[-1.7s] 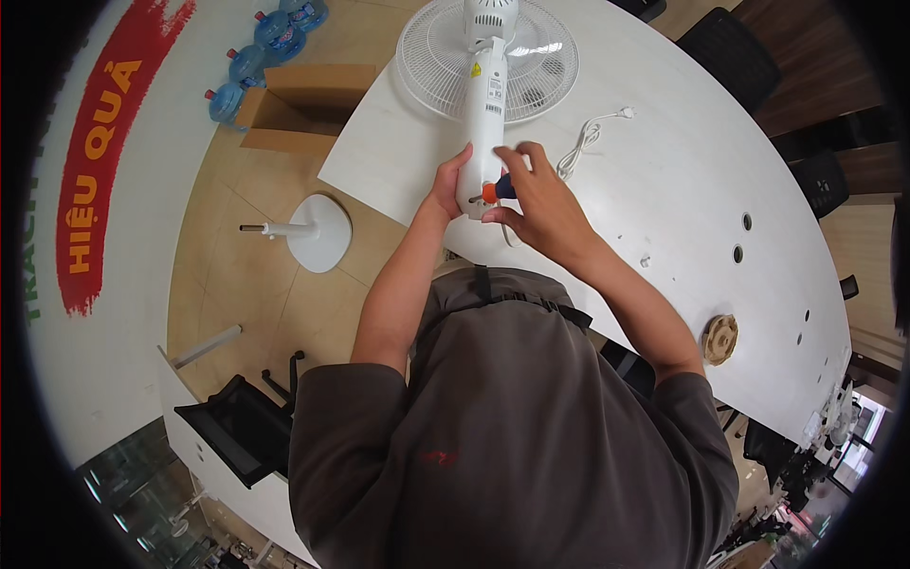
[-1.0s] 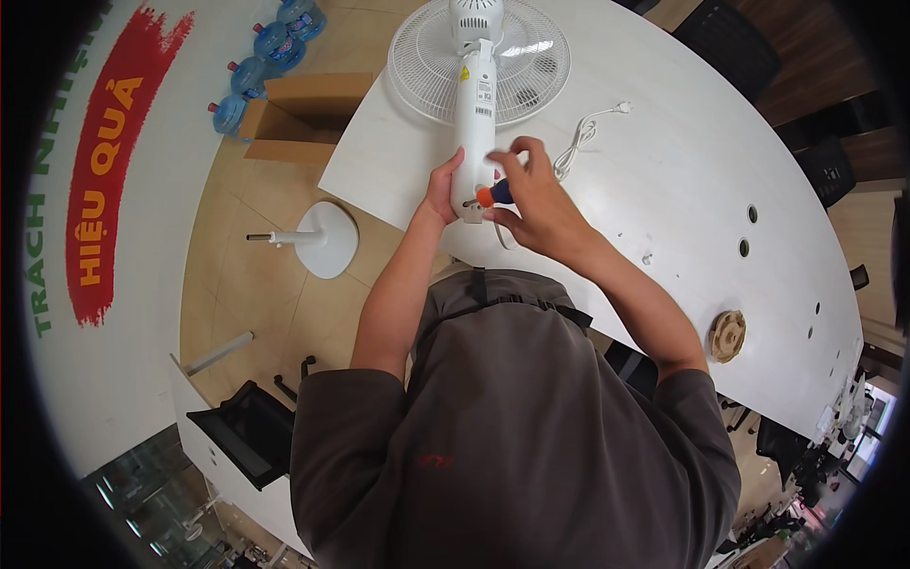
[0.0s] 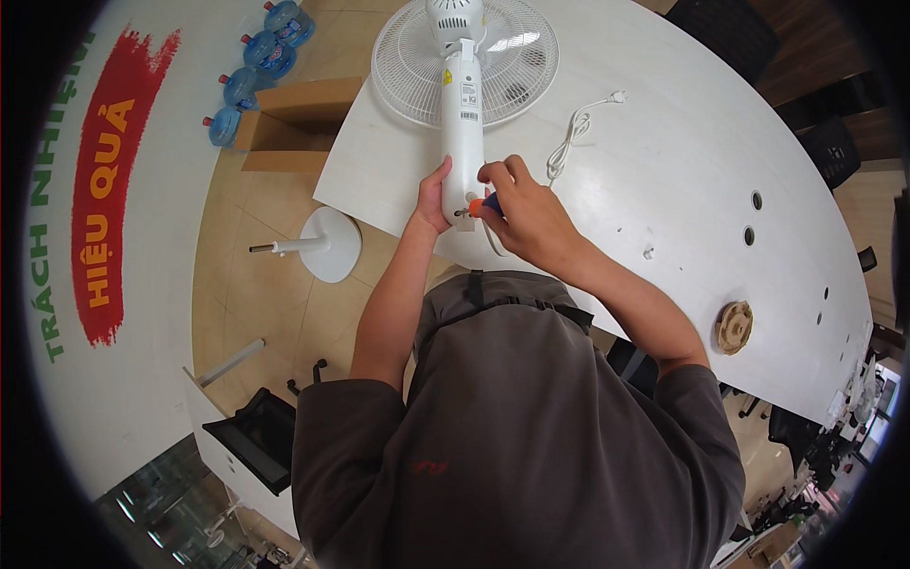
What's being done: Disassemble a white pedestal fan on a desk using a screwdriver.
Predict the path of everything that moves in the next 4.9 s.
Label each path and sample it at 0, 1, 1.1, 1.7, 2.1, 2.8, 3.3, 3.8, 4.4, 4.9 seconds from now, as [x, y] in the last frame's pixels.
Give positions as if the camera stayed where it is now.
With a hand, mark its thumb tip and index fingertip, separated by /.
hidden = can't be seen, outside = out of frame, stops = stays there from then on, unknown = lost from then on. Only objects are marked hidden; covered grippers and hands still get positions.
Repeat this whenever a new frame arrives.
orange and blue screwdriver: [478, 208] [472, 208] [474, 206] [483, 207] [590, 206] [643, 257] [661, 266] [683, 286] [684, 301] [686, 304]
left hand: [446, 154]/[477, 157] [443, 156]/[474, 158] [443, 156]/[476, 158] [445, 153]/[478, 160] [442, 160]/[479, 168] [434, 158]/[472, 168] [434, 158]/[471, 168] [429, 156]/[468, 165] [456, 138]/[480, 130] [448, 140]/[481, 132]
right hand: [488, 221]/[491, 181] [471, 229]/[475, 186] [485, 211]/[489, 179] [499, 216]/[497, 195] [617, 215]/[623, 201] [655, 264]/[662, 260] [672, 272]/[678, 272] [690, 299]/[692, 300] [672, 309]/[680, 320] [671, 311]/[680, 323]

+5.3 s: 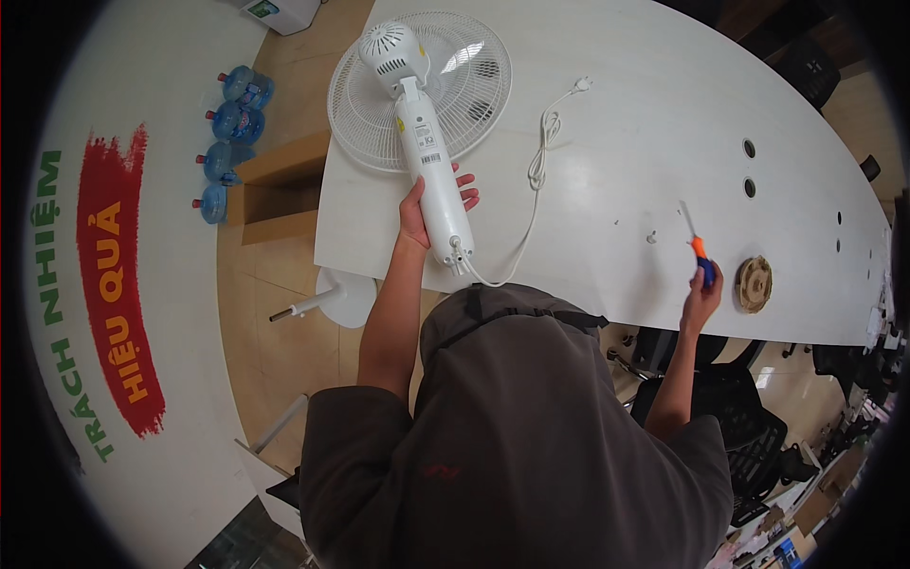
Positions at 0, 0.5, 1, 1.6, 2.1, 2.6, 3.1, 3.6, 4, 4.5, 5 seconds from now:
orange and blue screwdriver: [698, 246] [539, 259] [525, 261] [511, 256] [497, 249] [486, 249] [481, 250] [486, 249] [489, 246] stops
left hand: [423, 179]/[457, 167] [439, 226]/[470, 219] [437, 231]/[471, 221] [444, 229]/[477, 221] [447, 228]/[480, 219] [451, 227]/[481, 218] [452, 227]/[482, 219] [452, 223]/[480, 215] [449, 223]/[475, 215] stops
right hand: [701, 269]/[708, 262] [563, 271]/[569, 252] [547, 280]/[550, 256] [534, 277]/[534, 255] [535, 268]/[518, 251] [507, 263]/[491, 236] [485, 277]/[474, 249] [500, 271]/[492, 242] [503, 263]/[492, 230] [497, 257]/[497, 230] [498, 257]/[498, 231]

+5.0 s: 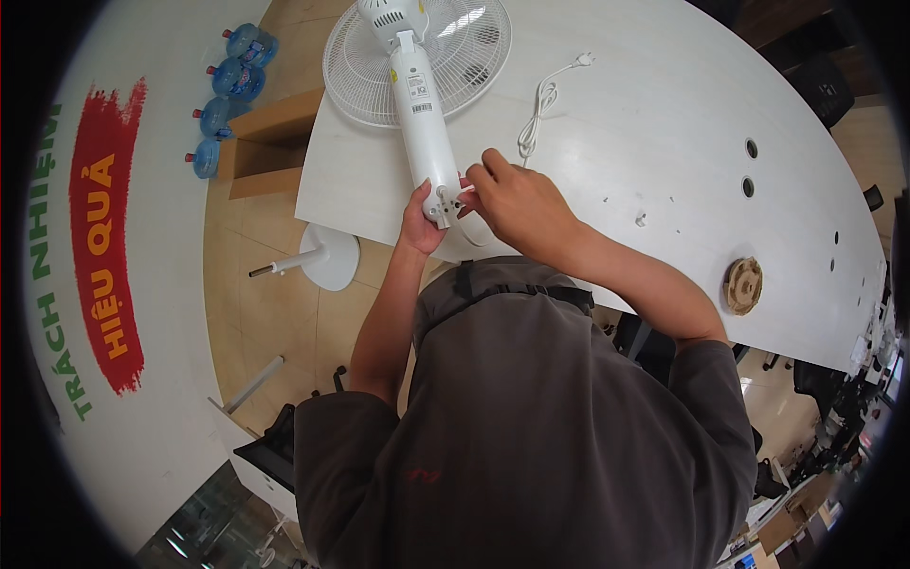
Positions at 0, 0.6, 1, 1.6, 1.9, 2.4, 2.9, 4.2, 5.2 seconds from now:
orange and blue screwdriver: [468, 196] [468, 195] [467, 189] [470, 201] [472, 194] [472, 193] [468, 188] [472, 177] [475, 189]
right hand: [475, 214]/[477, 188] [477, 206]/[477, 174] [489, 195]/[491, 176] [462, 224]/[465, 187] [469, 211]/[477, 177] [468, 203]/[473, 172] [476, 197]/[477, 177] [475, 201]/[464, 175] [473, 182]/[468, 148]

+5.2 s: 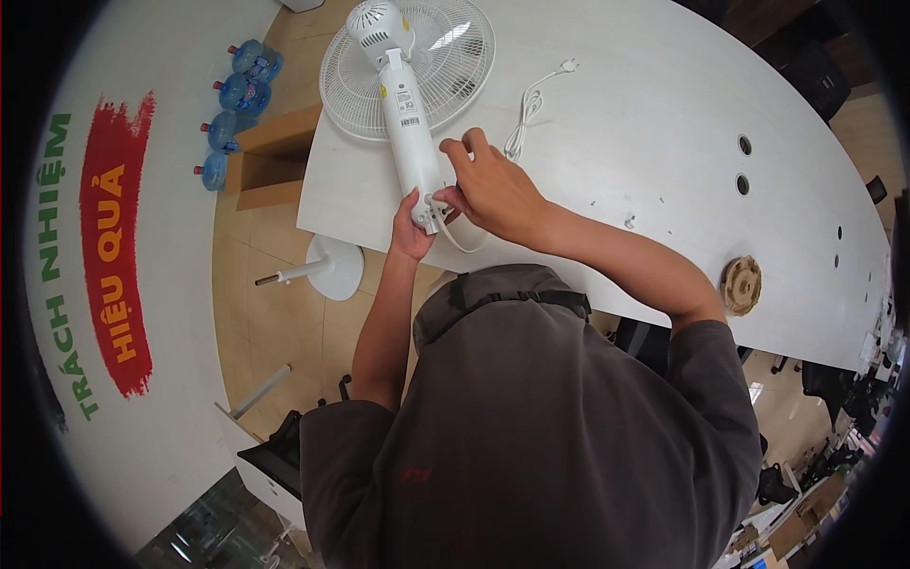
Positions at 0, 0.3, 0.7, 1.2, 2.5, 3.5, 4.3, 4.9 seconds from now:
left hand: [412, 190]/[435, 181] [421, 179]/[442, 171] [427, 171]/[449, 167] [412, 175]/[430, 169] stops
right hand: [456, 188]/[451, 155] [452, 186]/[453, 156] [452, 185]/[458, 154] [446, 187]/[448, 151] [455, 191]/[453, 160] [469, 183]/[471, 167] [460, 201]/[457, 183] [456, 203]/[446, 177]

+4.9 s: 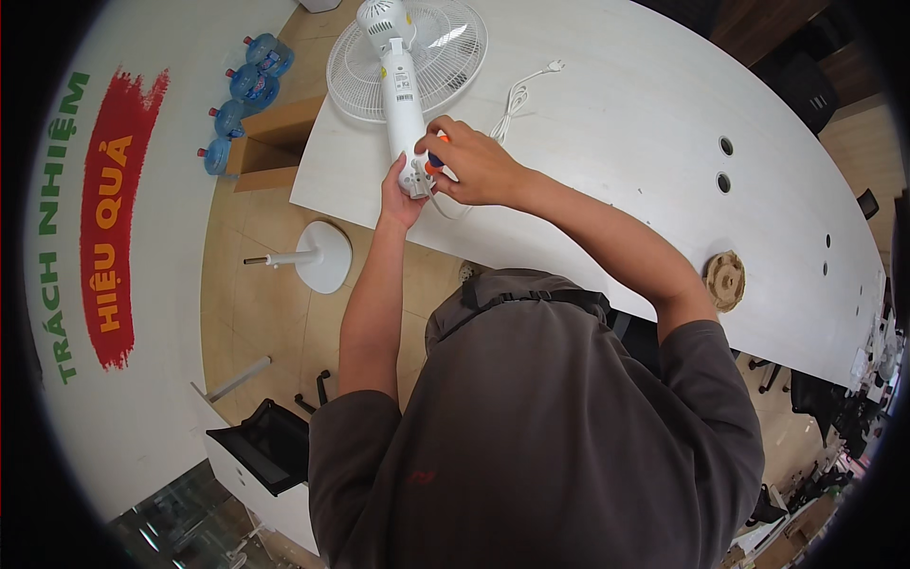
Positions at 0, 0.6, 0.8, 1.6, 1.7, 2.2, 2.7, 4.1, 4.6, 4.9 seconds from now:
orange and blue screwdriver: [432, 164] [437, 157] [439, 157] [439, 156] [439, 155] [494, 151] [619, 188] [505, 147] [504, 141] [492, 128]
right hand: [433, 169]/[426, 146] [425, 160]/[433, 125] [431, 162]/[439, 133] [437, 162]/[438, 145] [438, 159]/[439, 144] [506, 145]/[511, 131] [633, 184]/[637, 181] [526, 150]/[531, 134] [525, 143]/[530, 129] [513, 128]/[518, 115]

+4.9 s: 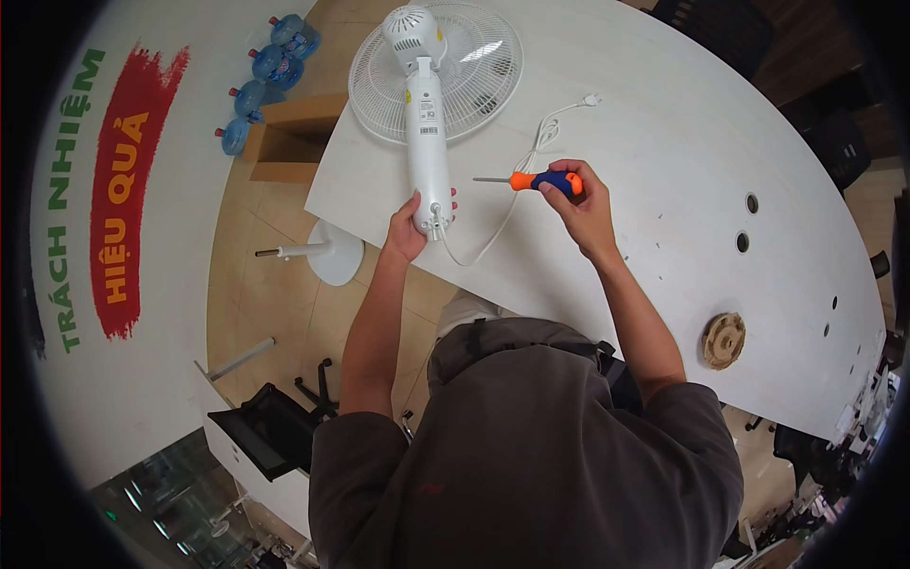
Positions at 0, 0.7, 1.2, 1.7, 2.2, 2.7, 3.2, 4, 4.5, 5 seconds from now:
orange and blue screwdriver: [522, 181] [470, 108] [458, 117] [442, 117] [429, 106] [437, 87] stops
left hand: [415, 190]/[441, 185] [450, 169]/[463, 158] [449, 185]/[463, 167] [446, 184]/[460, 168] [444, 169]/[453, 154] [453, 149]/[411, 106] [449, 156]/[411, 113] [449, 150]/[409, 108] [448, 148]/[410, 106] unknown
right hand: [544, 186]/[551, 169] [485, 116]/[497, 100] [474, 130]/[480, 111] [452, 129]/[452, 113] [442, 116]/[429, 101] [430, 98]/[439, 74] [437, 108]/[442, 90] [430, 102]/[439, 72] [427, 95]/[431, 69] [438, 95]/[440, 73]

